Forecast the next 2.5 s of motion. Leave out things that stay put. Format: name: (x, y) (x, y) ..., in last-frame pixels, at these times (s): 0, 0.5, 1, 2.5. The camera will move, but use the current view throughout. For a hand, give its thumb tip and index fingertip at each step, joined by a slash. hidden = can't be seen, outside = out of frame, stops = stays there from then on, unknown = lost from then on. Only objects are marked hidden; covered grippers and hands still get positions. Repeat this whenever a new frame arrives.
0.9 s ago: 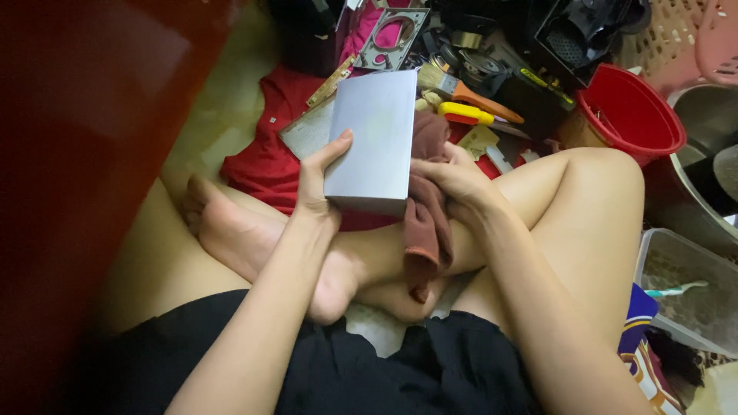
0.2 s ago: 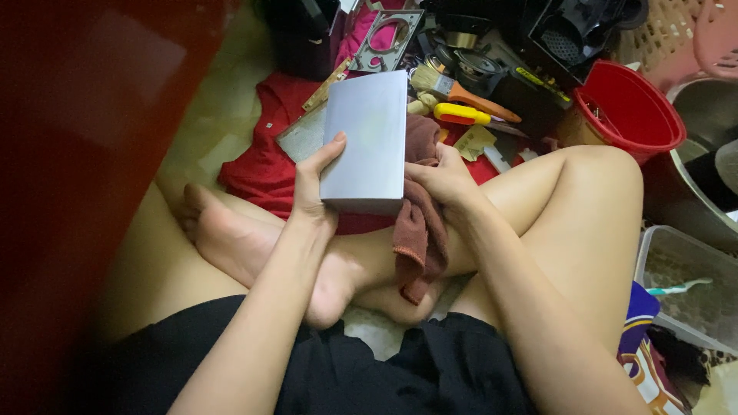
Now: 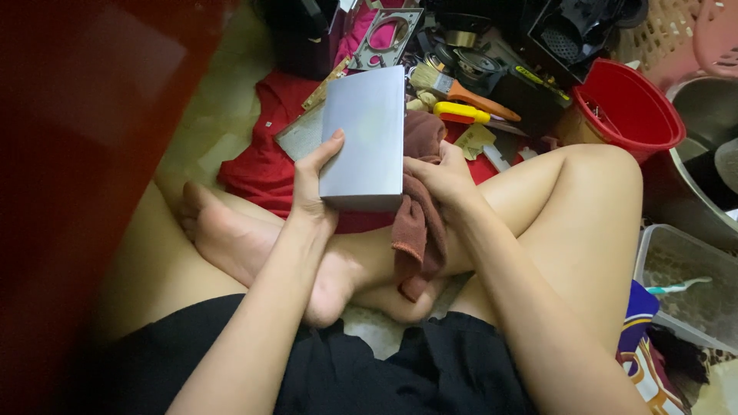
silver metal box cover: (363, 137) (360, 134) (345, 136) (370, 142)
brown cloth: (420, 205) (422, 195) (437, 170) (396, 225)
left hand: (338, 131)/(343, 133) (332, 129)/(339, 130) (313, 122)/(326, 127) (338, 140)/(345, 138)
right hand: (385, 160)/(399, 150) (396, 137)/(418, 137) (507, 119)/(484, 107) (363, 218)/(370, 172)

